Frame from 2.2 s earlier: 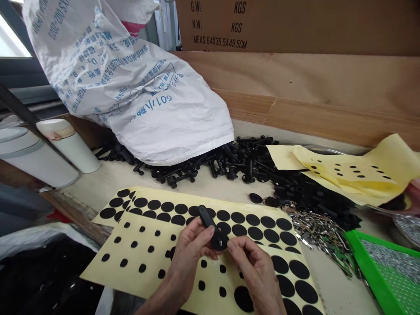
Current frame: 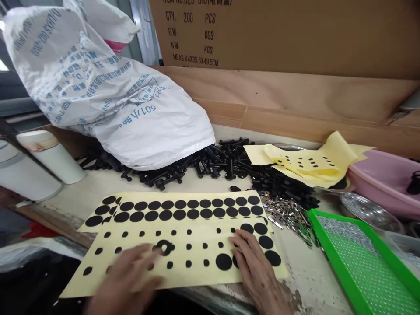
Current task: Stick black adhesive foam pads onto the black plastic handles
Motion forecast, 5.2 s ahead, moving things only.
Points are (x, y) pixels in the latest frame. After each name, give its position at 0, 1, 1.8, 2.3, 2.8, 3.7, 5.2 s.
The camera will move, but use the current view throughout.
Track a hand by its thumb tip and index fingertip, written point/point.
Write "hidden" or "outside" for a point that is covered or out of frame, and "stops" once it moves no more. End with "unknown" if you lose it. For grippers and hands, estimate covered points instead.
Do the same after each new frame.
black plastic handle: hidden hidden hidden hidden (190, 198) (195, 219) (198, 216)
black foam ring pad: (224, 262) (221, 263) (213, 221) hidden hidden (214, 214) (200, 221)
left hand: (165, 274)/(167, 253) (218, 306)/(222, 266) (212, 224)/(211, 235) (187, 201)/(187, 189) (188, 201)/(191, 202) (193, 214)/(196, 211) (196, 213)/(200, 208)
right hand: (238, 250)/(229, 241) (230, 271)/(229, 278) (229, 227)/(227, 223) unknown

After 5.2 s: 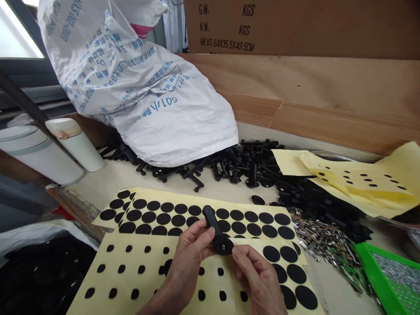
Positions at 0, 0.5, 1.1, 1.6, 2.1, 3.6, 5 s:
yellow backing sheet, mostly peeled: (190, 274) (190, 274) (190, 274) (190, 274) (190, 274) (193, 277) (173, 241)
left hand: (215, 227)/(220, 221) (215, 227)/(220, 219) (221, 237)/(218, 222) (220, 240)/(216, 229) (219, 238)/(219, 224) (145, 287)/(146, 259) (238, 312)/(238, 266)
right hand: (234, 246)/(233, 264) (233, 245)/(233, 264) (232, 248)/(230, 265) (232, 252)/(228, 258) (243, 244)/(232, 246) (250, 261)/(244, 248) (244, 269)/(238, 275)

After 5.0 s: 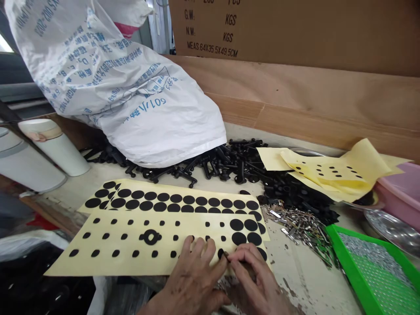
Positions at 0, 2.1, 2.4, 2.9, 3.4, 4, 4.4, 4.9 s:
black plastic handle: hidden (210, 181) (227, 220) (214, 219) stops
black foam ring pad: (225, 255) (265, 216) (260, 202) (238, 231) (224, 233) stops
left hand: (230, 298)/(229, 257) (215, 185)/(215, 181) (228, 214)/(224, 207) (215, 218)/(219, 217) stops
right hand: (234, 258)/(229, 265) (254, 242)/(264, 226) (232, 234)/(255, 210) (248, 233)/(246, 245) (235, 232)/(235, 246) (235, 231)/(234, 241) stops

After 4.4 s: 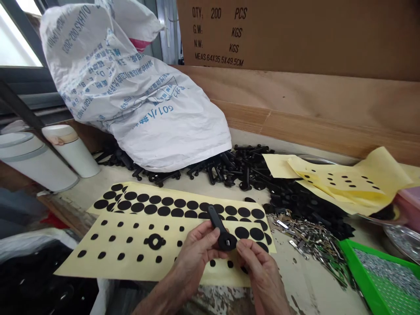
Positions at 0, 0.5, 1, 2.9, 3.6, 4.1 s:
black foam ring pad: (242, 233) (242, 233) (242, 233) (242, 233) (242, 233) (244, 247)
left hand: (221, 228)/(225, 226) (220, 227)/(225, 225) (224, 235)/(225, 224) (143, 255)/(143, 232) (247, 263)/(244, 234) (234, 255)/(237, 237)
right hand: (238, 240)/(237, 251) (237, 240)/(237, 252) (236, 242)/(235, 254) (248, 233)/(247, 234) (252, 233)/(249, 230) (253, 240)/(255, 250)

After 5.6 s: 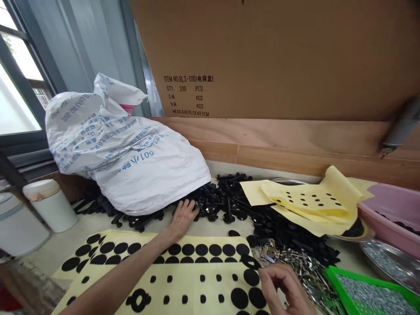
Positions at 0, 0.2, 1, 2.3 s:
black plastic handle: hidden (195, 214) (214, 264) (215, 262)
black foam ring pad: hidden (250, 259) (223, 281) (224, 280)
left hand: (194, 211)/(204, 212) (201, 217)/(204, 221) (213, 252)/(219, 249) (214, 252)/(218, 247)

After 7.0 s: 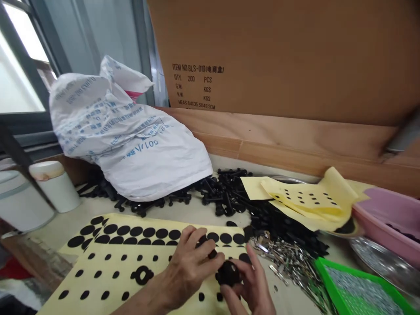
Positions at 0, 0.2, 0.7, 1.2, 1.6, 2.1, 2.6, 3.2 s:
black plastic handle: (219, 262) (217, 259) (187, 261) (194, 263) stops
black foam ring pad: (249, 234) (250, 233) (210, 269) (200, 277) stops
left hand: (209, 252)/(226, 254) (201, 256)/(204, 239) (193, 255)/(195, 253) (197, 256)/(199, 253) stops
right hand: (228, 277)/(247, 246) (223, 276)/(244, 247) (220, 269)/(221, 282) (209, 271)/(212, 289) stops

